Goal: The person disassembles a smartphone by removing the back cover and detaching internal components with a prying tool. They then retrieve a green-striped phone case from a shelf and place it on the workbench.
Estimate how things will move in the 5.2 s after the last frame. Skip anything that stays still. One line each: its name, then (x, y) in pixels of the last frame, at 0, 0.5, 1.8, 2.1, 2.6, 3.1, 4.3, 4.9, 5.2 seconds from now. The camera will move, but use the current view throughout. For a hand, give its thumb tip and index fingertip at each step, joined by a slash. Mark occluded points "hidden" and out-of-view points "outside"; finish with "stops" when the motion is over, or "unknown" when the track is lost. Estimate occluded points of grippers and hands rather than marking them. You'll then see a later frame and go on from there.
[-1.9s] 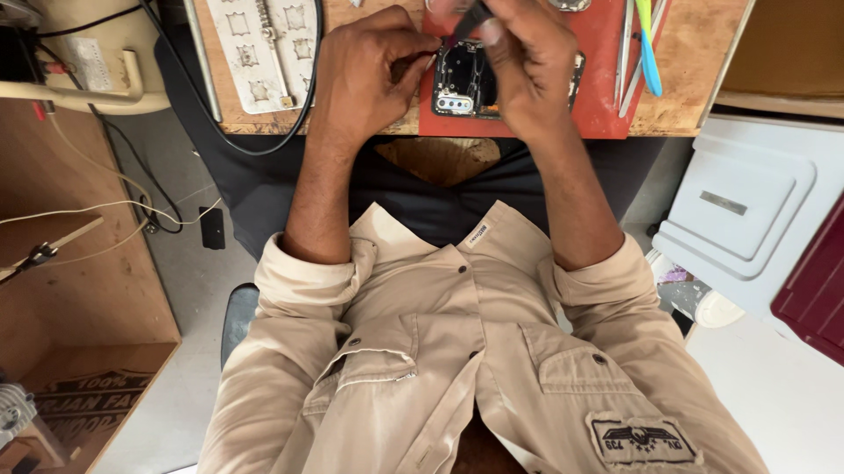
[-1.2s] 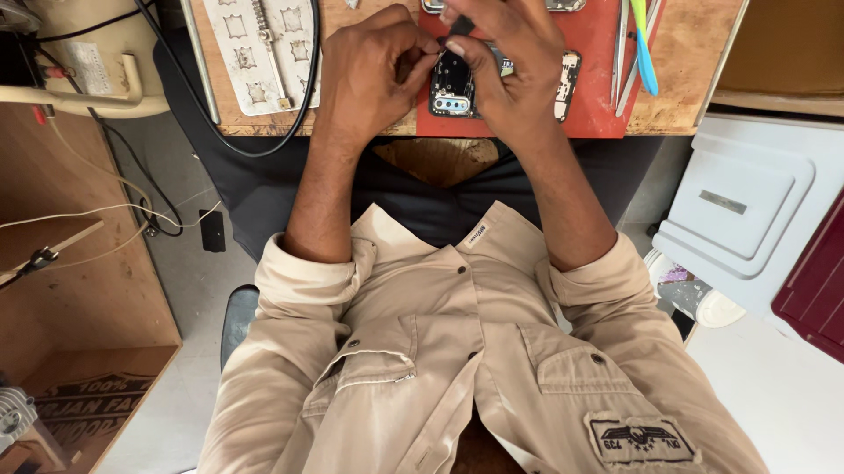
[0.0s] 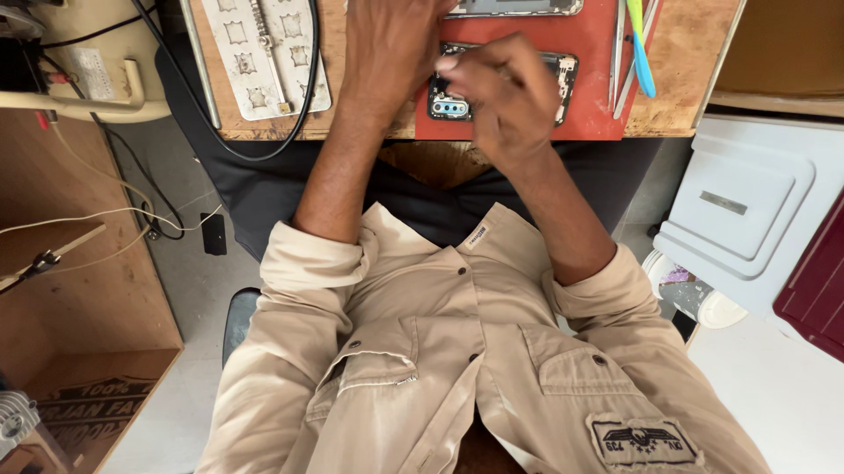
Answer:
black and purple screwdriver: hidden hidden (465, 76) (463, 78) (459, 82) hidden (470, 61) (468, 65) (484, 58)
right hand: (458, 74)/(450, 54) (471, 67)/(449, 49) (448, 79)/(449, 57) (468, 73)/(443, 62) (470, 66)/(452, 60) (468, 65)/(453, 60) (456, 73)/(465, 37) (464, 68)/(460, 35) (466, 67)/(482, 25)

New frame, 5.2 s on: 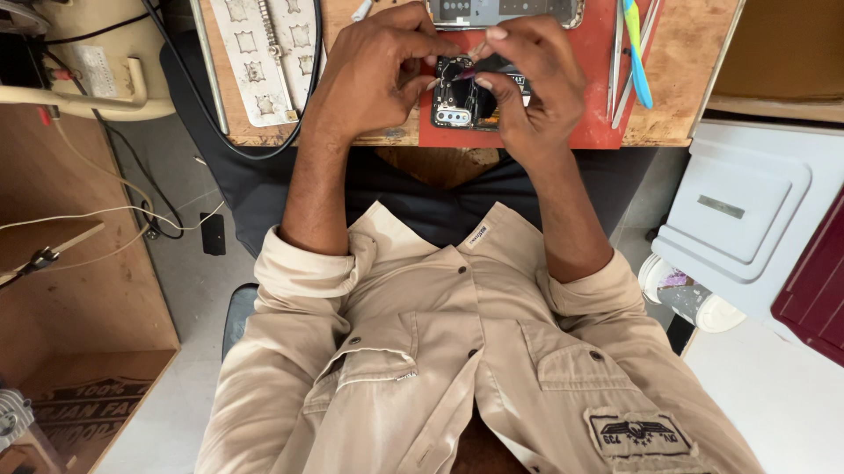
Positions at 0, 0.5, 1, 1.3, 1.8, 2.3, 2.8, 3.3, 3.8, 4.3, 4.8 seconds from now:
black and purple screwdriver: (488, 65) (486, 67) (482, 71) (472, 76) (491, 62) (507, 37) (510, 34) (519, 48) (478, 74) (460, 96) (480, 127)
left hand: (435, 88)/(459, 48) (436, 91)/(457, 54) (436, 92)/(455, 57) (436, 90)/(453, 57) (440, 92)/(446, 71) (439, 94)/(447, 70) (439, 95)/(443, 74) (434, 80)/(432, 81) (444, 75)/(444, 63) (439, 70)/(437, 56) (444, 80)/(459, 55)
right hand: (471, 72)/(487, 33) (472, 75)/(486, 36) (471, 73)/(479, 43) (466, 81)/(471, 50) (473, 68)/(497, 23) (512, 15)/outside (520, 12)/outside (518, 39)/(547, 2) (458, 82)/(476, 31) (446, 100)/(451, 65) (452, 125)/(458, 97)

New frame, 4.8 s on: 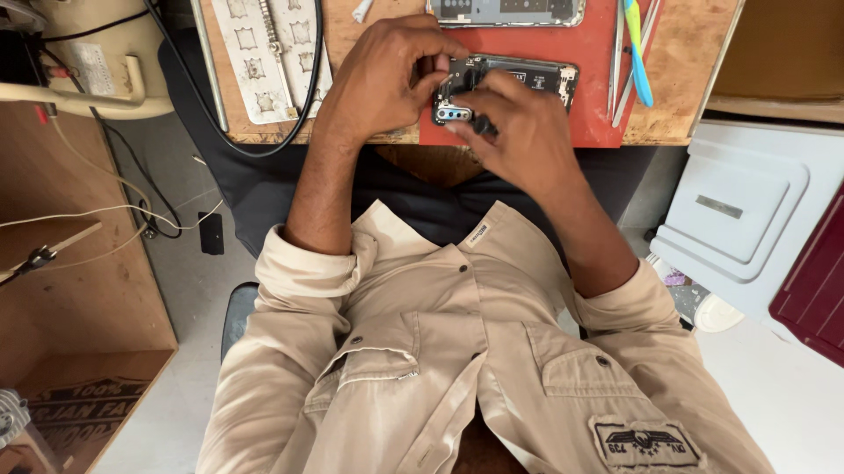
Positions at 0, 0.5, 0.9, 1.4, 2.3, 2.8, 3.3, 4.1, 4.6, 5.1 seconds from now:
black and purple screwdriver: (481, 124) (464, 119) (510, 77) (521, 69) (545, 51) (487, 89) (479, 98) (473, 111) (444, 143) (453, 115)
small silver camera lens cover: (454, 113) (446, 113) (475, 70) hidden hidden hidden hidden hidden hidden hidden
left hand: (446, 76)/(461, 51) (445, 73)/(461, 50) (441, 65)/(447, 47) (439, 14)/(426, 14) (447, 34)/(420, 13) (442, 72)/(422, 61) (440, 73)/(423, 62) (444, 75)/(422, 64) (448, 78)/(422, 63) (448, 70)/(422, 57)
right hand: (454, 122)/(460, 94) (457, 124)/(454, 104) (470, 77)/(480, 64) unknown

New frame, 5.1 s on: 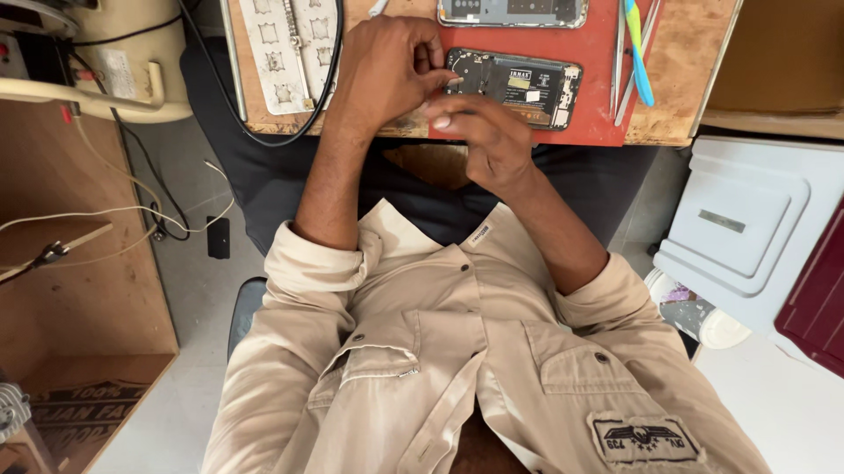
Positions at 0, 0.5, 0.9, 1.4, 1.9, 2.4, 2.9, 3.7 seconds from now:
black and purple screwdriver: (460, 115) (468, 92) (468, 95) (467, 99) (466, 103) (464, 100) (463, 96) (560, 23)
left hand: (455, 76)/(431, 63) (440, 77)/(427, 63) (434, 120)/(435, 94) (436, 126)/(434, 95) (436, 127)/(426, 105) (436, 127)/(432, 96) (435, 120)/(426, 104) (423, 108)/(429, 109)
right hand: (459, 118)/(443, 121) (447, 104)/(443, 97) (443, 106)/(447, 83) (454, 99)/(428, 100) (437, 106)/(438, 80) (446, 102)/(430, 93) (443, 99)/(441, 77) (568, 16)/(576, 3)

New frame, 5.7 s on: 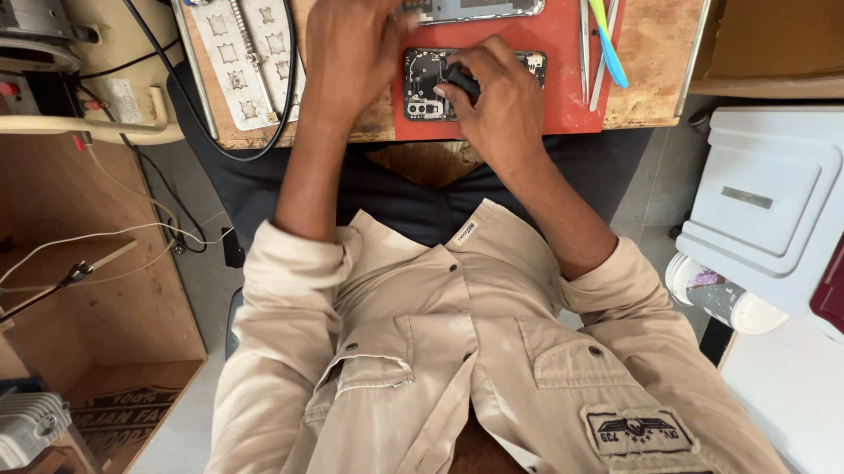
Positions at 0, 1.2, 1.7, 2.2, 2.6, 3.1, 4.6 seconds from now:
black and purple screwdriver: (463, 82) (447, 54) (463, 53) (502, 18) (463, 24) (481, 8) (559, 10)
black motherboard cover plate: (426, 82) (420, 89) (425, 90) (457, 39) (394, 41) hidden outside
left hand: (411, 25)/outside (424, 127)/(412, 48) (422, 133)/(413, 52) (412, 78)/(387, 16) (404, 48)/(391, 32) (331, 30)/(322, 17) (427, 74)/(422, 72)
right hand: (438, 90)/(456, 64) (441, 68)/(450, 50) (450, 67)/(439, 43) (488, 26)/(499, 16) (445, 46)/(444, 18) (493, 9)/(491, 2) (593, 9)/outside

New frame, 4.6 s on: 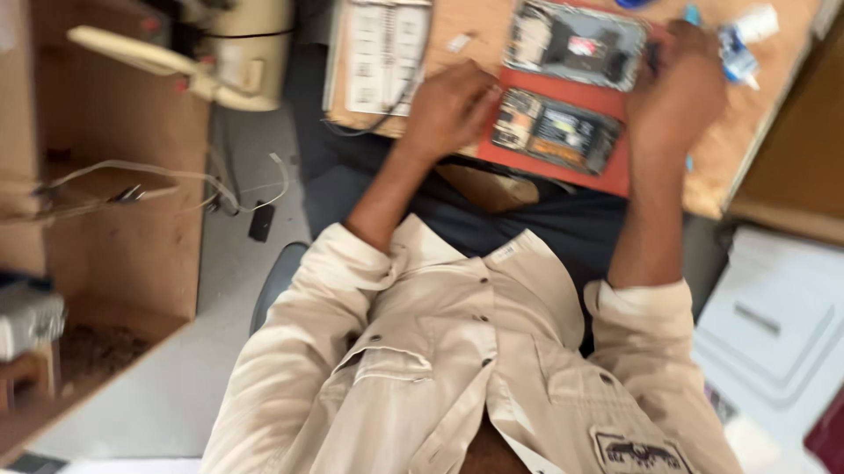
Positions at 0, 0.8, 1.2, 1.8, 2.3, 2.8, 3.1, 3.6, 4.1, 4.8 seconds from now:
black and purple screwdriver: (653, 59) outside stops
black phone with green bands: hidden hidden hidden hidden hidden outside outside (355, 48) (457, 122) (467, 116)
left hand: (495, 92)/(489, 89) (429, 151)/(429, 137) unknown
right hand: (655, 66)/(670, 29) (475, 150)/(474, 138) (392, 147)/(388, 136) (434, 141)/(429, 133) (396, 83)/(384, 74) (358, 91)/(337, 75) (236, 102)/(202, 14) (366, 70)/(351, 26) (462, 136)/(454, 99) (476, 129)/(482, 87)

